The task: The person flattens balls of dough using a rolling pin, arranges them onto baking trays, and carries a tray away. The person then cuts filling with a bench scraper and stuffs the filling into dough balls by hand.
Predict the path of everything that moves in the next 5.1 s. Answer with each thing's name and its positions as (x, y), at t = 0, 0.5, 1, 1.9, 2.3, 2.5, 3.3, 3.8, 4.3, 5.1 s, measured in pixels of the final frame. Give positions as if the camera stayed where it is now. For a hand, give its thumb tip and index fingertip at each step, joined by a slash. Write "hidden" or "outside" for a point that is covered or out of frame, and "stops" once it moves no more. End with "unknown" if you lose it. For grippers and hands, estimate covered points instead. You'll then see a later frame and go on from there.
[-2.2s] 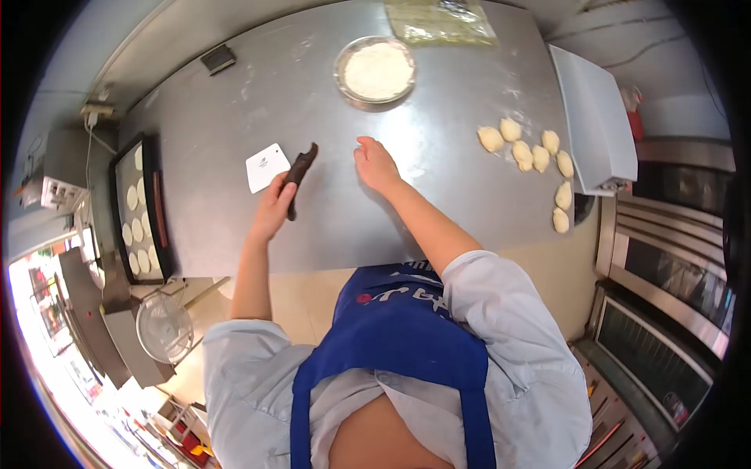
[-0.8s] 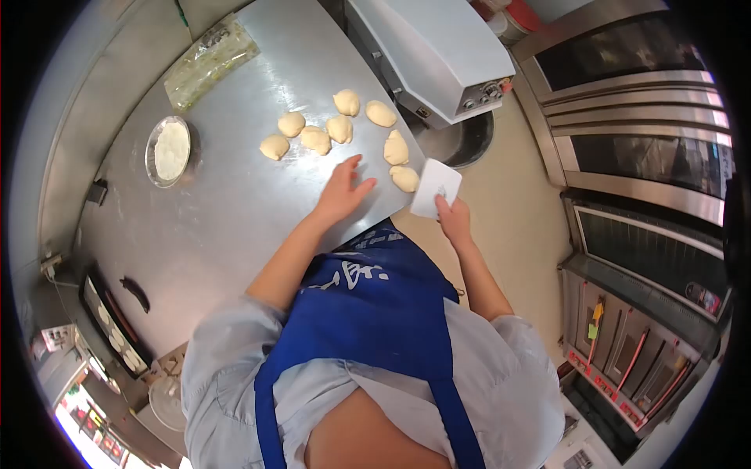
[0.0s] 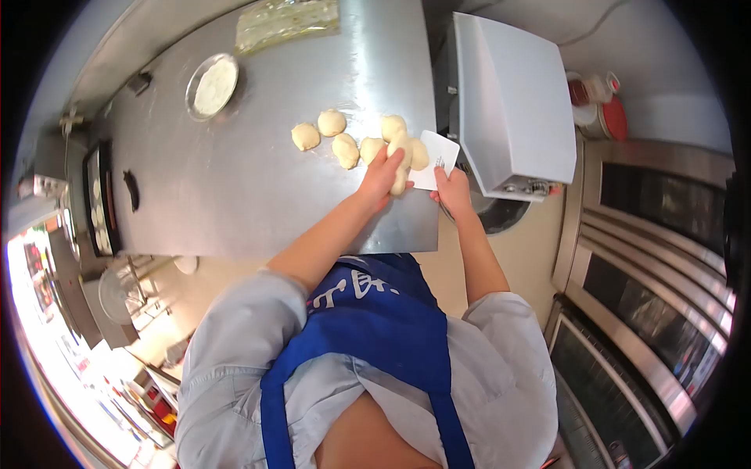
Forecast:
white plastic bench scraper: (435, 159) (332, 216) (184, 168) (159, 153) stops
pale dough ball: (399, 179) (285, 241) (186, 294) (140, 266) (132, 247) (125, 232) (97, 239) (90, 228) (98, 232) (112, 236)
pale dough ball: (399, 148) (287, 213) (181, 268) (146, 242) (135, 203) (136, 186) (142, 183) stops
pale dough ball: (418, 154) (300, 220) (195, 265) (142, 167) stops
left hand: (399, 152)/(401, 149) (272, 216)/(287, 210) (171, 282)/(180, 269) (132, 259)/(136, 249) (127, 241)/(132, 235) (120, 225)/(125, 221) (99, 234)/(102, 224) (88, 230)/(92, 218) (96, 228)/(97, 226) (104, 225)/(115, 218)
right hand: (436, 168)/(432, 180) (317, 231)/(335, 231) (169, 216)/(175, 223) (129, 220)/(126, 211) (113, 221)/(112, 209) (112, 208)/(109, 198) (94, 240)/(96, 232) (89, 224)/(92, 214) (98, 233)/(100, 231) (105, 230)/(111, 232)

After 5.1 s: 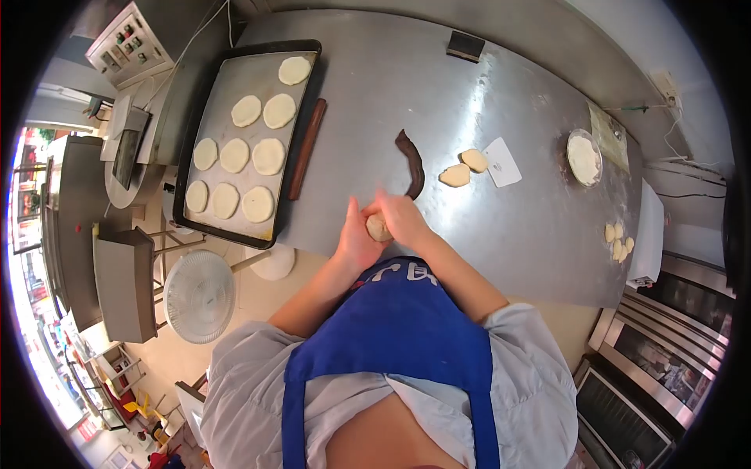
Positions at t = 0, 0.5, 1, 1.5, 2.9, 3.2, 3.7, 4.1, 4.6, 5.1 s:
dark brown filling strip: (414, 163) (412, 159) (402, 185) (400, 183) (402, 181) (395, 177) (400, 181) stops
pale dough ball: (379, 226) (351, 223) (383, 230) hidden (389, 216) (380, 212) (391, 208) (386, 215) (394, 220) (392, 210)
small piece of dark filling: hidden hidden hidden hidden hidden hidden hidden (431, 207) (438, 206) (397, 209)
left hand: (350, 195)/(388, 196) (353, 211)/(361, 207) (393, 231)/(381, 196) (410, 230)/(423, 193) (394, 204)/(401, 206) (379, 195)/(388, 200) (380, 187)/(399, 193) (377, 197)/(397, 203) (395, 203)/(411, 204) (399, 209)/(403, 200)
right hand: (368, 209)/(369, 216) (401, 174)/(427, 156) (417, 208)/(428, 198) (422, 204)/(428, 200) (396, 217)/(397, 209) (413, 192)/(419, 179) (417, 195)/(413, 192) (447, 185)/(432, 196) (426, 204)/(428, 192) (405, 220)/(405, 212)

